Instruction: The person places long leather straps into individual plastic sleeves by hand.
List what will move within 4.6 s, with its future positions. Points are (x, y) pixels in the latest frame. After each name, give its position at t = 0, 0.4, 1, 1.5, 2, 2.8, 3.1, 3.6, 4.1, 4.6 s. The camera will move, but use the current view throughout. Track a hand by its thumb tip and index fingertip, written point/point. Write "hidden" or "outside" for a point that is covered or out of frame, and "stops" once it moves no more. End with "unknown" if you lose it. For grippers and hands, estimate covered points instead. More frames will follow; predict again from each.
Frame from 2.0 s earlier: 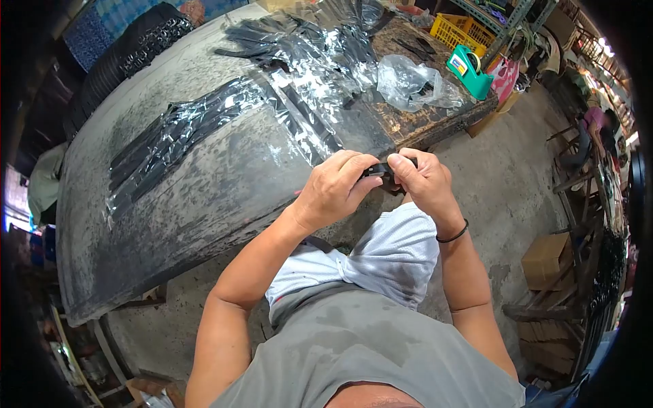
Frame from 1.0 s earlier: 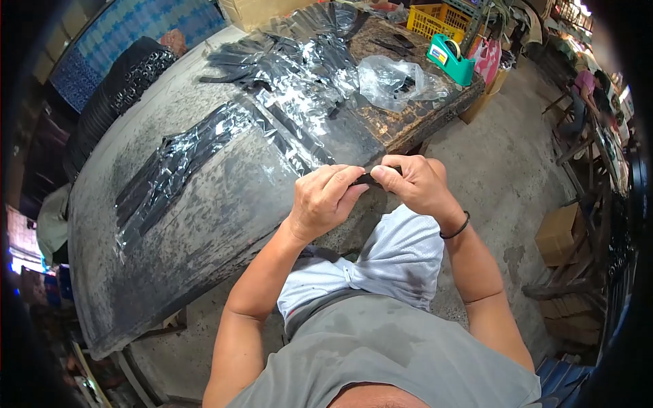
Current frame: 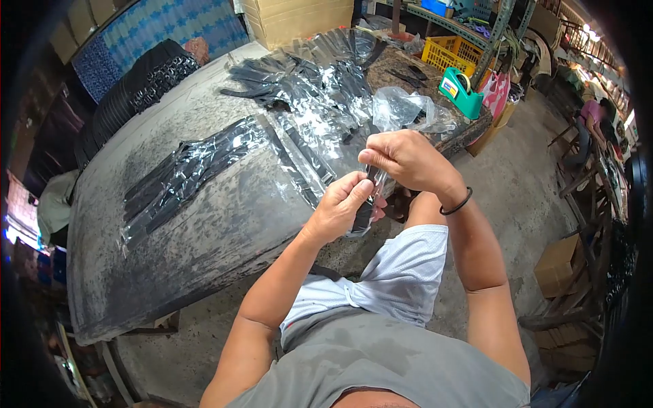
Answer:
black Y-shaped strap in clear sleeve: (332, 182) (330, 183) (325, 181) (327, 180) (326, 195) (446, 253) (465, 212) (326, 197) (198, 196) (190, 209)
small black plastic hanger tab: (373, 166) (374, 167) (368, 173) (368, 169) (372, 180) hidden hidden hidden hidden hidden
left hand: (367, 181)/(377, 190) (354, 173)/(378, 183) (358, 175)/(378, 186) (366, 176)/(379, 181) (329, 155)/(376, 156) (365, 328)/(414, 308) (332, 334)/(365, 322) (227, 308)/(235, 298) (133, 233)/(111, 229) (150, 233)/(130, 240)
right hand: (363, 155)/(382, 154) (367, 152)/(379, 155) (361, 157)/(374, 160) (377, 165)/(372, 157) (375, 183)/(368, 172) unknown

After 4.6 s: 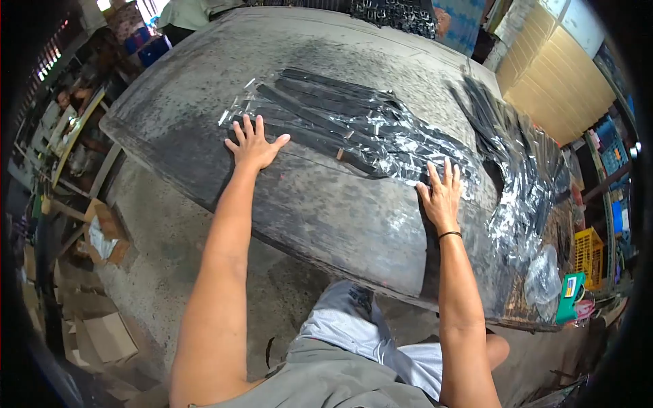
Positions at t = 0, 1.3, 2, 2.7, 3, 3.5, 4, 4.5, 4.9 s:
black Y-shaped strap in clear sleeve: (352, 163) (366, 161) stops
black Y-shaped strap in clear sleeve: hidden hidden hidden hidden (528, 187) (519, 171) (519, 223) (500, 268) (504, 276)
small black plastic hanger tab: hidden hidden hidden (564, 318) (572, 310) (567, 280) (564, 279) (555, 319) (537, 345)
left hand: (288, 138)/(257, 117) (363, 231)/(362, 208) outside (514, 302)/(515, 291) (521, 223)/(519, 215) (513, 190)/(506, 165) (497, 254)/(495, 226) (445, 340)/(460, 323) (451, 320)/(472, 315)
right hand: (420, 185)/(431, 164) (548, 294)/(547, 291) (541, 289)/(544, 284) (566, 314)/(566, 312) (560, 304)/(569, 302) (554, 293)/(557, 287) (552, 291)/(554, 284) (545, 324)/(551, 319) (527, 352)/(529, 348)

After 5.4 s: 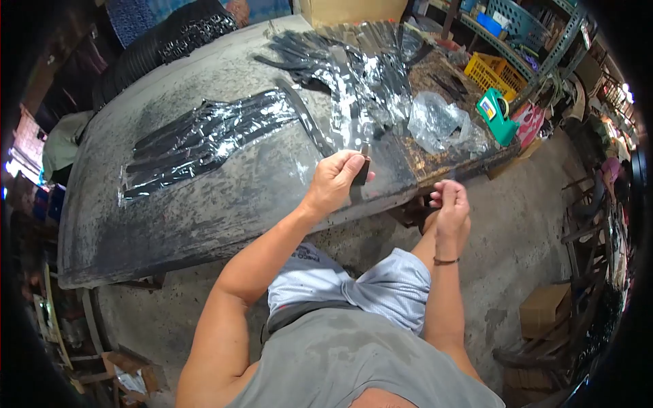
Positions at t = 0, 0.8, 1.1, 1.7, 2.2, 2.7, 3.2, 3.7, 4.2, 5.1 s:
black Y-shaped strap in clear sleeve: (339, 153) (333, 159) (333, 160) (333, 153) (337, 146) (338, 149) (353, 152) (346, 140) (345, 139) (350, 157)
small black plastic hanger tab: (447, 180) hidden hidden hidden hidden hidden (381, 164) (384, 153) (398, 156) (383, 176)
left hand: (364, 162)/(368, 166) (328, 135)/(332, 133) (335, 144)/(338, 146) (341, 152)/(344, 151) (343, 152)/(347, 159) (348, 164)/(349, 166) (374, 186)/(373, 180) (382, 161)/(389, 154) (366, 160)/(368, 152) (388, 183)/(392, 173)
right hand: (448, 185)/(444, 179) (339, 174)/(338, 182) (341, 173)/(341, 183) (342, 170)/(340, 183) (344, 167)/(343, 181) (345, 168)/(342, 178) (382, 154)/(381, 153) (390, 148)/(386, 148) (426, 170)/(428, 158) (389, 176)/(393, 166)

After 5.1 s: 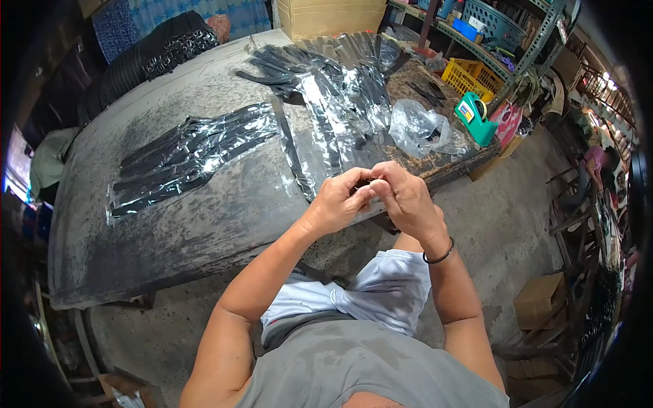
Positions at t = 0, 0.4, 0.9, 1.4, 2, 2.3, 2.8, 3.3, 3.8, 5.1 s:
black Y-shaped strap in clear sleeve: (335, 166) (344, 178) (348, 178) (351, 177) (352, 177) (352, 171) (352, 177) (352, 184) (351, 187) (347, 169)
small black plastic hanger tab: (367, 183) (375, 202) (378, 184) (377, 189) (386, 187) (385, 193) (378, 201) (376, 205) (374, 208) (380, 167)
left hand: (372, 189)/(375, 180) (373, 208)/(374, 199) (365, 205)/(370, 198) (362, 200)/(362, 204) (370, 205)/(365, 187) (367, 197)/(366, 183) (363, 205)/(360, 193) (361, 213)/(361, 202) (359, 217)/(359, 206) (358, 193)/(362, 194)
right hand: (373, 183)/(376, 172) (377, 179)/(366, 195) (379, 176)/(381, 183) (373, 185)/(375, 190) (390, 168)/(388, 185) (387, 183)/(377, 202) (373, 195)/(371, 205) (372, 201)/(374, 207) (371, 206)/(374, 212) (383, 149)/(390, 149)

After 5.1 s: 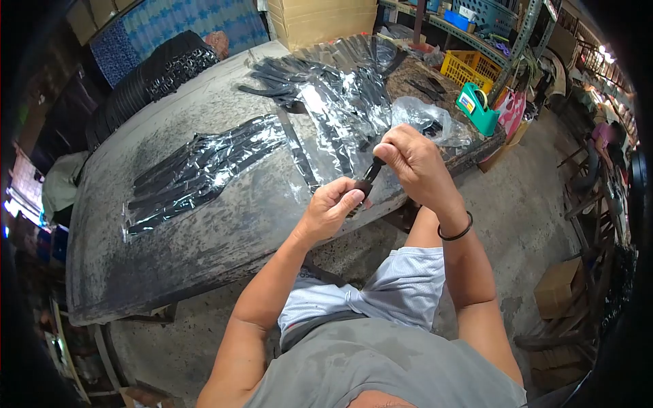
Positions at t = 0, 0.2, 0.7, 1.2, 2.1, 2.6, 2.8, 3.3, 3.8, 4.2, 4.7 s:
black Y-shaped strap in clear sleeve: (345, 171) (342, 165) (344, 205) (402, 293) (218, 183) (203, 194) (202, 195) (210, 189) stops
small black plastic hanger tab: (375, 166) (375, 165) (416, 177) hidden hidden hidden hidden hidden hidden hidden hidden
left hand: (360, 193)/(364, 194) (370, 179)/(376, 181) (389, 251)/(403, 234) (361, 335)/(404, 320) (157, 252)/(161, 237) (165, 216)/(143, 213) (169, 216)/(146, 211) (163, 214)/(143, 209) (154, 214)/(135, 208) (223, 225)/(207, 204) (281, 215)/(270, 198)
right hand: (377, 148)/(385, 148) (374, 152)/(380, 153) (413, 175)/(415, 171) (604, 117)/(604, 94) (391, 46)/(389, 47) (281, 158)/(286, 139) (273, 164)/(275, 143) (242, 171)/(248, 149) (311, 208)/(313, 195) (460, 131)/(455, 129) (419, 134)/(421, 133)

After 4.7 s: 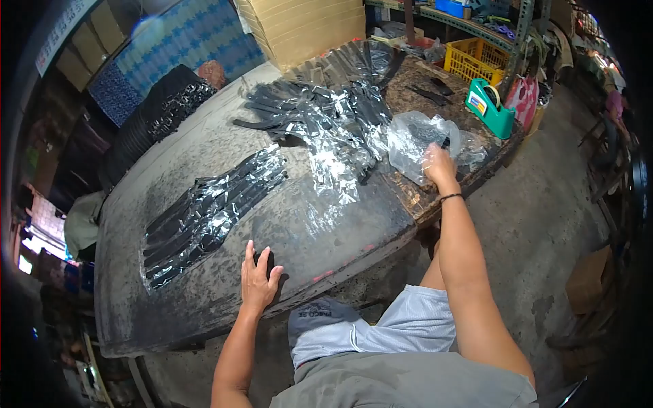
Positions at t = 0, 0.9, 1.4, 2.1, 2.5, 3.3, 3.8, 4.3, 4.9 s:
black Y-shaped strap in clear sleeve: (345, 138) (352, 120) (344, 91) (338, 233) (323, 236) (317, 263) (287, 257) (292, 266) (298, 277)
small black plastic hanger tab: hidden (469, 116) (481, 107) (389, 178) hidden hidden hidden hidden (316, 241)
left hand: (280, 267)/(268, 250) (362, 149)/(371, 142) (326, 57)/(314, 51) (300, 223)/(285, 213) (280, 232)/(270, 216) (288, 235)/(272, 199) (238, 226)/(222, 201) unknown
right hand: (426, 154)/(428, 152) (480, 128)/(478, 123) (490, 126)/(486, 121) (400, 179)/(392, 181) (309, 251)/(311, 248) (308, 254)/(309, 255) (288, 262)/(294, 239) unknown

